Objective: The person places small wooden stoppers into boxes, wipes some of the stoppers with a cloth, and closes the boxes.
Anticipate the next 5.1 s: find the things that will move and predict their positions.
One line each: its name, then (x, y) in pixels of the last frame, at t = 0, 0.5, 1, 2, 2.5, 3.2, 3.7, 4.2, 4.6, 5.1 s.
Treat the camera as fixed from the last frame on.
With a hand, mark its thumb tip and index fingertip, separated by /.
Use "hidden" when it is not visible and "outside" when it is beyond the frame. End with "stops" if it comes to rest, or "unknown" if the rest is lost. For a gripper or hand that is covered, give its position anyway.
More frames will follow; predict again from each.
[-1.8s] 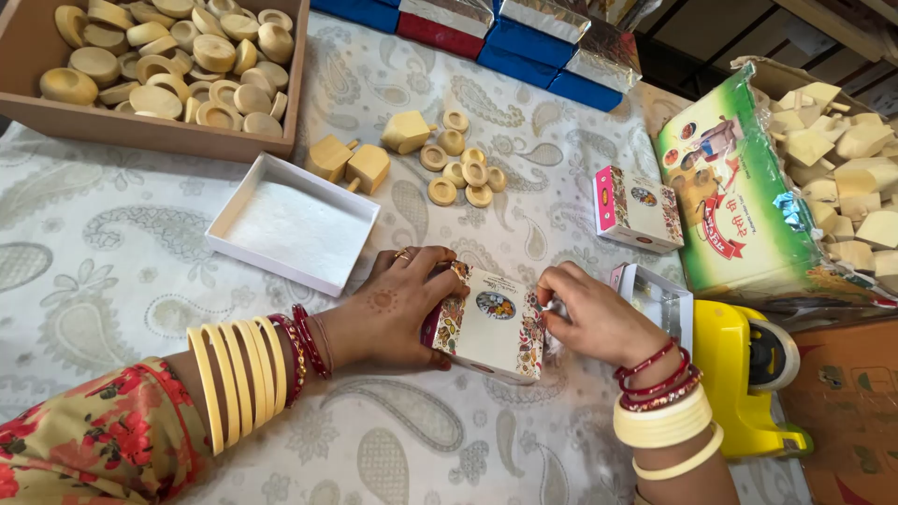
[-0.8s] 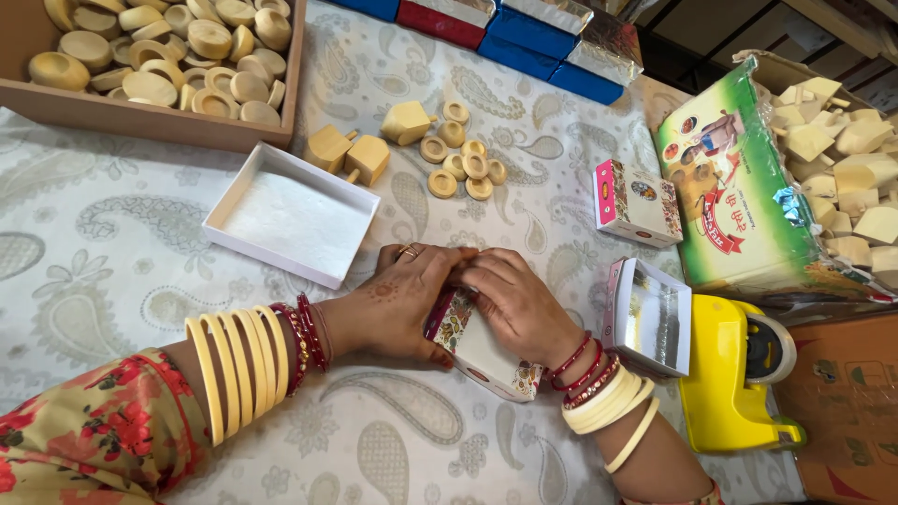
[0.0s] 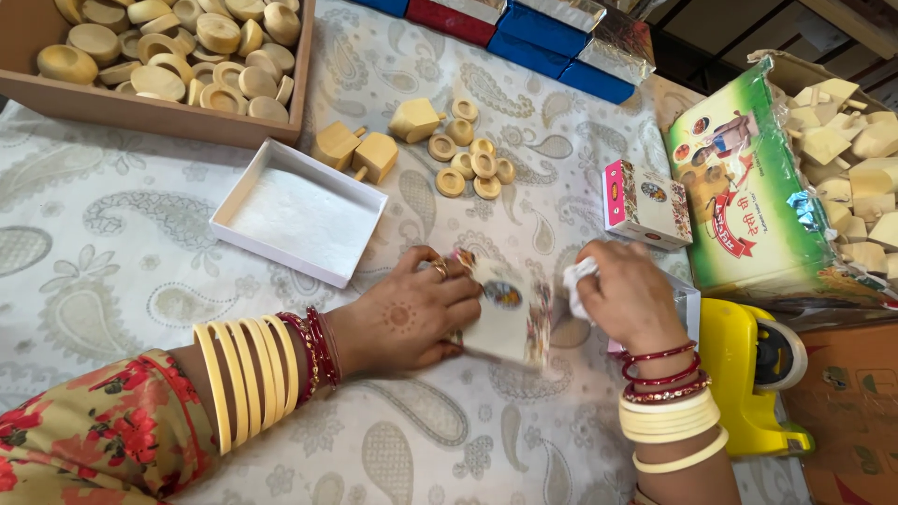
floral printed box lid: (505, 314) (492, 295) (547, 224) (556, 228) (542, 241) (531, 248) (532, 250) stops
white wiping cloth: (579, 281) (601, 277) stops
faceted wooden stopper with peg: (337, 144) (337, 144) (337, 144) hidden hidden hidden hidden (389, 312) (387, 343) (387, 343)
faceted wooden stopper with peg: (375, 156) (375, 156) (375, 156) (403, 174) (383, 188) (455, 286) (439, 287) (435, 285) (435, 288) (445, 274)
left hand: (461, 353)/(467, 316) (460, 335)/(469, 271) (461, 341)/(478, 295) (391, 225)/(407, 164) (394, 227)/(385, 158) (474, 338)/(448, 247) (413, 296)/(410, 277) (405, 339)/(383, 295) (433, 308)/(426, 265) (439, 294)/(434, 265)
right hand: (587, 278)/(583, 263) (511, 365)/(491, 269) (598, 233)/(590, 225) (621, 235)/(614, 218) (609, 228)/(597, 217) (594, 227)/(584, 218) stops

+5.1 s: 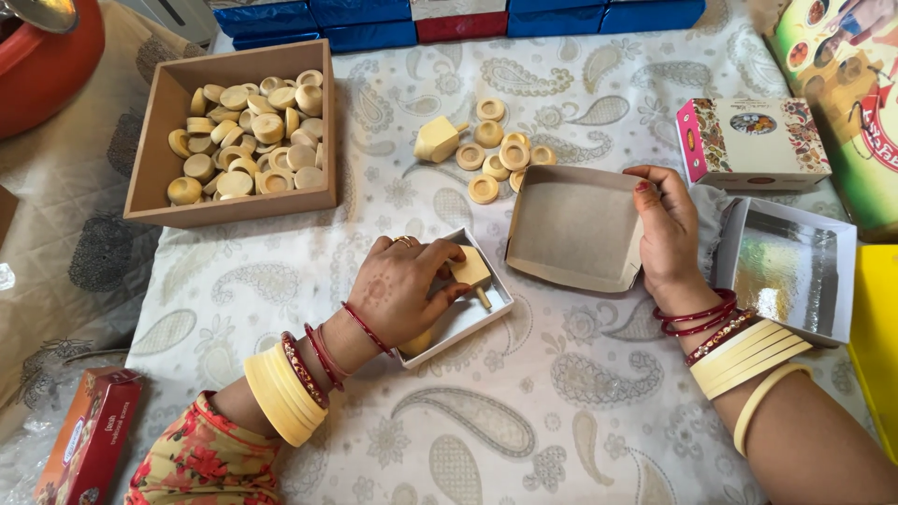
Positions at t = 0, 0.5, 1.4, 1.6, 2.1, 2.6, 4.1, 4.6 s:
floral printed box lid: (575, 229) (600, 197) (606, 170) (606, 170) (606, 170) (606, 170) (531, 158) (518, 281)
white box tray: (452, 302) (452, 302) (452, 302) (452, 302) (452, 302) (449, 312) (454, 311) (440, 319)
faceted wooden stopper with peg: (470, 268) (479, 285) (479, 285) (479, 285) (479, 285) (479, 285) (479, 285) hidden
round hollow wooden stopper: (483, 188) (483, 188) (457, 213) (452, 231) (437, 317) (435, 300) stops
round hollow wooden stopper: (516, 181) (516, 181) (507, 193) (523, 216) (524, 223) (464, 312) (461, 328) hidden
left hand: (464, 290)/(455, 262) (450, 253)/(450, 231) (456, 230)/(447, 209) (440, 232)/(437, 220) (431, 331)/(434, 320) (432, 294)/(433, 250) (449, 266)/(451, 246) (446, 223)/(458, 223)
right hand: (641, 185)/(628, 176) (610, 199)/(627, 169) (523, 247)/(518, 197) (521, 239)/(528, 211) (520, 236)/(531, 228) (457, 337)/(453, 306) (583, 198)/(585, 188) (546, 230)/(538, 204)

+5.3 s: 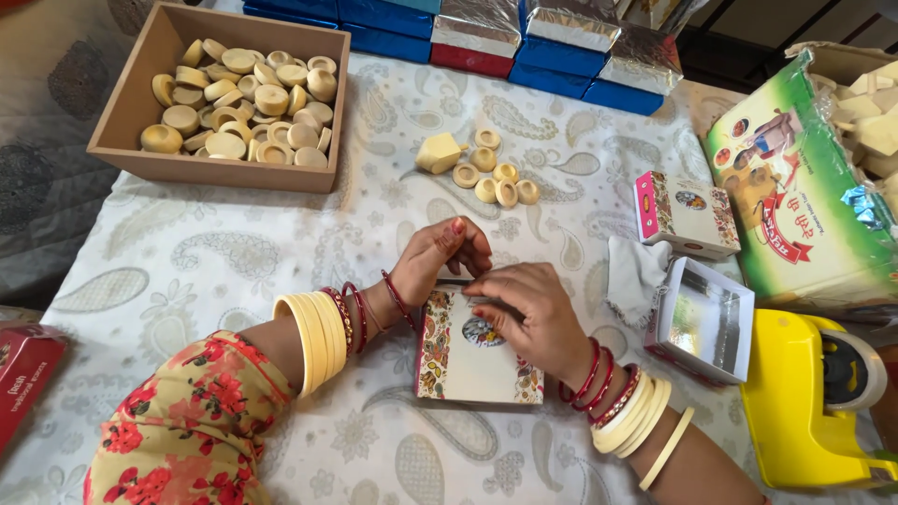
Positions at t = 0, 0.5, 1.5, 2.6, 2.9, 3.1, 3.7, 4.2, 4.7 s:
floral printed box lid: (477, 351) (478, 338) (475, 343) (503, 329) (504, 318) (512, 318) (595, 240) (611, 144) (630, 131)
white wiping cloth: (634, 278) (634, 278) (634, 278) (634, 278) (642, 278) (642, 263) (793, 239) outside outside
left hand: (451, 219)/(478, 247) (438, 219)/(469, 234) (479, 265)/(484, 237) (504, 385)/(528, 297) (495, 387)/(522, 295) (485, 363)/(527, 305) (578, 274)/(608, 245) (615, 178)/(627, 149) (631, 194)/(640, 159)
right hand: (475, 315)/(473, 291) (480, 289)/(488, 276) (486, 288)/(490, 265) (526, 258)/(520, 249) (565, 246)/(573, 225) (566, 244)/(573, 231) (848, 193)/(844, 170) outside outside

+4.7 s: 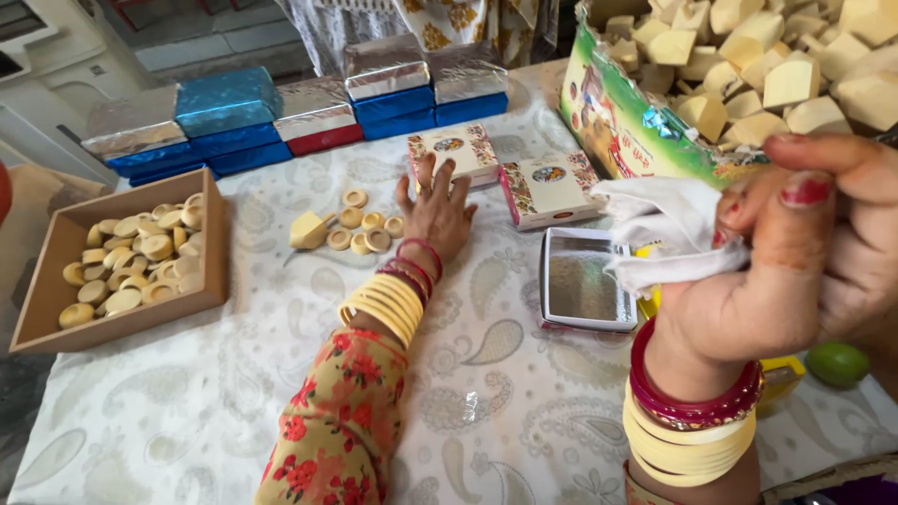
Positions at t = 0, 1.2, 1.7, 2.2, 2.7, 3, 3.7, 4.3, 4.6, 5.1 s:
floral printed box lid: (453, 156) (430, 172) stops
white wiping cloth: (666, 231) (583, 295) (280, 361) (387, 295) (394, 297) hidden hidden (400, 331) (449, 376) (432, 389)
foil-lined white box tray: (588, 278) (551, 293) (456, 350) (457, 359) (454, 342) (450, 356) (453, 345) (460, 344) (461, 338) (468, 338)
left hand: (475, 209)/(467, 177) (503, 336)/(496, 326) (352, 325)/(375, 310) (409, 383)/(383, 312) (412, 392)/(385, 307) (408, 400)/(374, 306) (405, 397)/(384, 302) (410, 402)/(394, 306) (401, 406)/(390, 307) (400, 408)/(397, 307)
right hand: (846, 186)/(797, 177) (612, 248)/(607, 243) (297, 350)/(283, 312) (396, 295)/(387, 280) (411, 302)/(401, 287) (375, 337)/(368, 300) (389, 367)/(391, 300) (411, 342)/(397, 335) (441, 358)/(421, 353) (433, 373)/(407, 368)

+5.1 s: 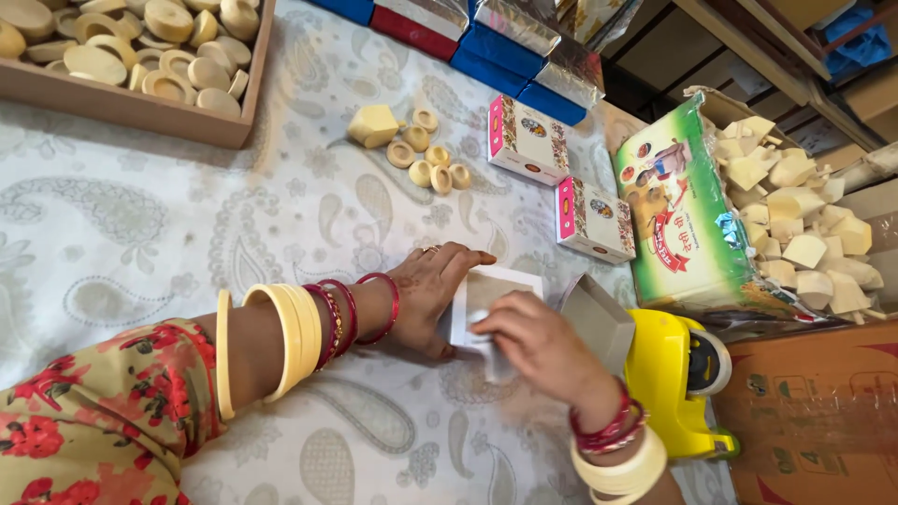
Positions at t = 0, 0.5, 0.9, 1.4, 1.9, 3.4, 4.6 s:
white wiping cloth: (491, 348) (470, 334) (484, 283) (557, 299) (497, 312) (490, 291) hidden
foil-lined white box tray: (495, 309) (501, 303) (507, 281) (508, 263) (514, 289) (520, 285) (503, 267)
left hand: (450, 354)/(491, 256) (452, 350)/(490, 258) (476, 314)/(472, 255) (465, 255)/(473, 244) (484, 356)/(501, 294) (478, 299)/(476, 257) (490, 307)/(476, 253)
right hand: (504, 335)/(484, 320) (498, 348)/(467, 331) (516, 307)/(503, 291) (574, 266)/(567, 243) (492, 340)/(490, 313) (493, 308)/(488, 304) (481, 324)/(477, 313)

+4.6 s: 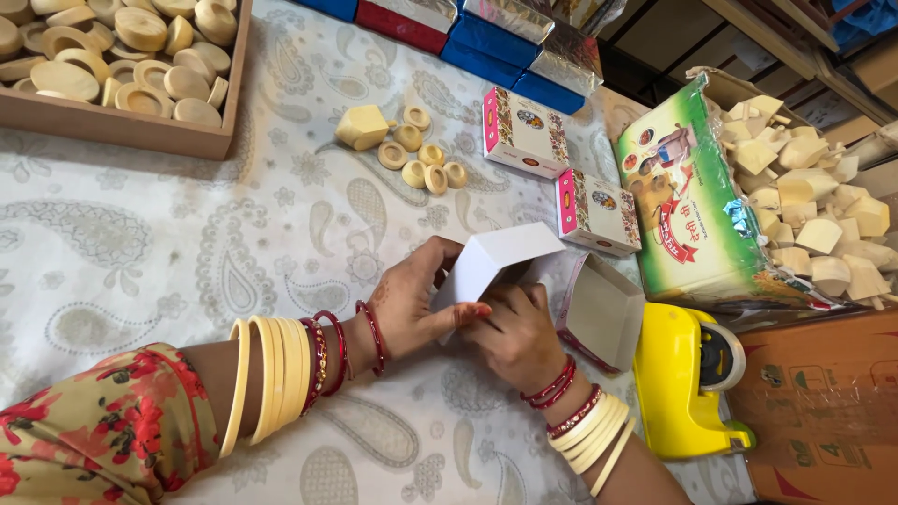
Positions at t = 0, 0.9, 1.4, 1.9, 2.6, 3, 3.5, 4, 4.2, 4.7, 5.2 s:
white wiping cloth: hidden (502, 264) hidden hidden hidden hidden hidden hidden hidden hidden (572, 267)
foil-lined white box tray: (494, 269) (492, 265) (516, 283) (522, 290) (519, 276) (515, 263) (531, 283) (521, 263) (521, 274) (517, 276) (476, 260)
left hand: (482, 312)/(466, 255) (482, 314)/(447, 261) (481, 337)/(467, 277) (483, 344)/(482, 277) (481, 322)/(474, 257) (485, 319)/(475, 256) (481, 315)/(470, 271) (470, 311)/(450, 284) (474, 312)/(457, 275) (448, 353)/(508, 358) (457, 326)/(471, 314)
right hand: (474, 328)/(470, 317) (511, 291)/(500, 276) (481, 342)/(472, 325) (498, 341)/(495, 327) (481, 332)/(475, 304) (492, 305)/(500, 277) (503, 315)/(502, 296) (506, 297)/(502, 279) (477, 321)/(472, 302) (460, 342)/(459, 309) (585, 269)/(580, 253)

